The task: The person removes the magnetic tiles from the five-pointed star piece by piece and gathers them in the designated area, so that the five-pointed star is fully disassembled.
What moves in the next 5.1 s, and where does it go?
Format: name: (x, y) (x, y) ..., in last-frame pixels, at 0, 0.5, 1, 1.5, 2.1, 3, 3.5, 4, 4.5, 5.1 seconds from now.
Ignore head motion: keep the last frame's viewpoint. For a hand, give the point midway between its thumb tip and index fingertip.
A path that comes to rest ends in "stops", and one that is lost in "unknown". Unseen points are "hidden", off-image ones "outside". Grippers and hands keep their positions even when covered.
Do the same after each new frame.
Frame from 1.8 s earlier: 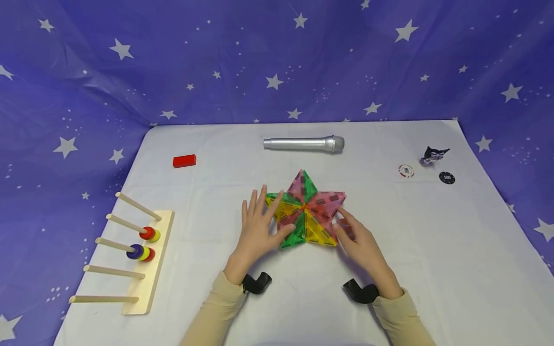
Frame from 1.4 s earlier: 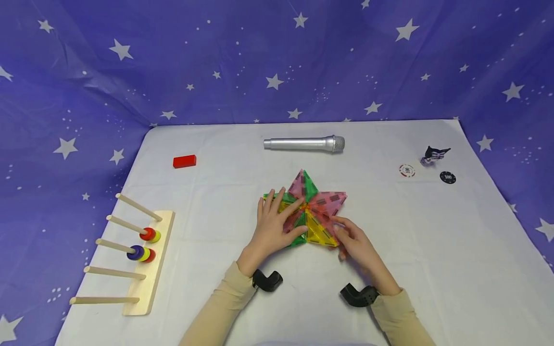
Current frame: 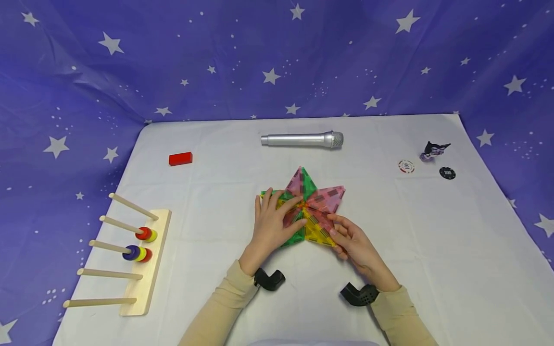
pink triangular magnetic tile: (325, 221) (325, 223) (325, 223) (332, 223) (392, 193) (422, 194) stops
right hand: (328, 224) (328, 226) (329, 227) (336, 226) (396, 200) (430, 196) (376, 205) (324, 232) (319, 239) (320, 239)

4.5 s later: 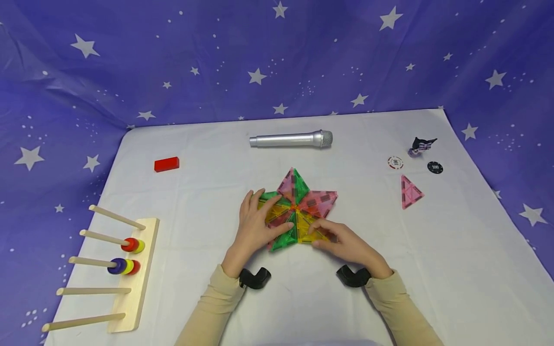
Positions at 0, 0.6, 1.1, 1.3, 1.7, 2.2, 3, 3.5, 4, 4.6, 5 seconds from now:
yellow triangular magnetic tile: (310, 230) (312, 231) (332, 209) (358, 187) (376, 185) stops
right hand: (310, 240) (312, 241) (338, 217) (362, 193) (382, 185) (381, 186) (309, 223) (300, 224) (301, 226) (303, 227) (308, 227)

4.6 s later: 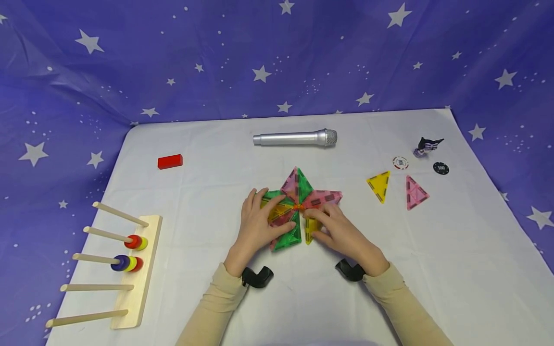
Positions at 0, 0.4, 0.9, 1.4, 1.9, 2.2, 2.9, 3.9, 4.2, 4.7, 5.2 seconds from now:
small yellow triangular magnetic tile: (312, 228) (314, 230) (328, 223) (348, 178) (341, 177) stops
green triangular magnetic tile: (291, 235) (291, 235) (291, 235) (291, 235) (291, 235) (291, 235) (291, 235) (290, 235) (290, 234) (293, 237) (325, 226)
right hand: (307, 227) (312, 227) (334, 214) (357, 174) (348, 176) (347, 179) (333, 193) (293, 229) (293, 230) (297, 233) (332, 223)

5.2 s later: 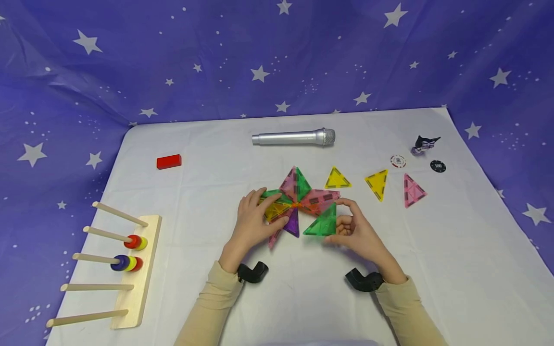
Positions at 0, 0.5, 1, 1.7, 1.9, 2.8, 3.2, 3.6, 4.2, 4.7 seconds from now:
green triangular magnetic tile: (324, 224) (400, 221) (419, 225) stops
pink triangular magnetic tile: (274, 237) (274, 237) (274, 237) (274, 237) (274, 237) (276, 231) (280, 231) (281, 231) (286, 232) (361, 220)
right hand: (331, 221) (409, 221) (432, 225) (364, 208) (310, 218) (276, 228) (280, 232) (282, 233) (290, 235) (363, 219)

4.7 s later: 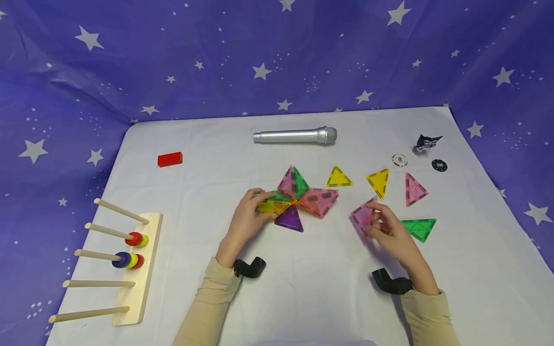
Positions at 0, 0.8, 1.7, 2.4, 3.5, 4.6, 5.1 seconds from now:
purple triangular magnetic tile: (291, 220) (291, 220) (289, 221) (289, 221) (343, 227) hidden (347, 219)
right hand: (365, 218) (375, 214) (293, 224) (290, 226) (346, 230) (298, 203) (288, 204)

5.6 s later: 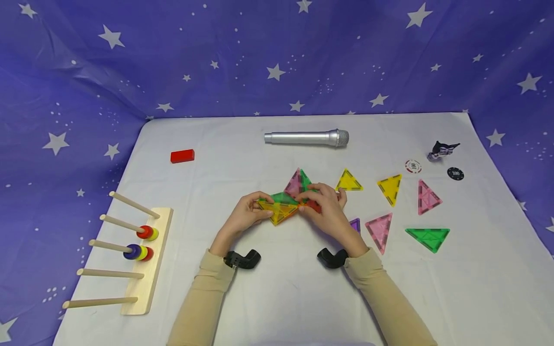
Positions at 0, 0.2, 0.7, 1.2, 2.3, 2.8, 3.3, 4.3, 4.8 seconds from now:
yellow triangular magnetic tile: (277, 210) (276, 211) (272, 215) (259, 181) (264, 181) stops
left hand: (271, 209) (271, 209) (265, 210) (252, 179) (275, 201) (273, 203) (271, 202) (274, 204) (277, 207)

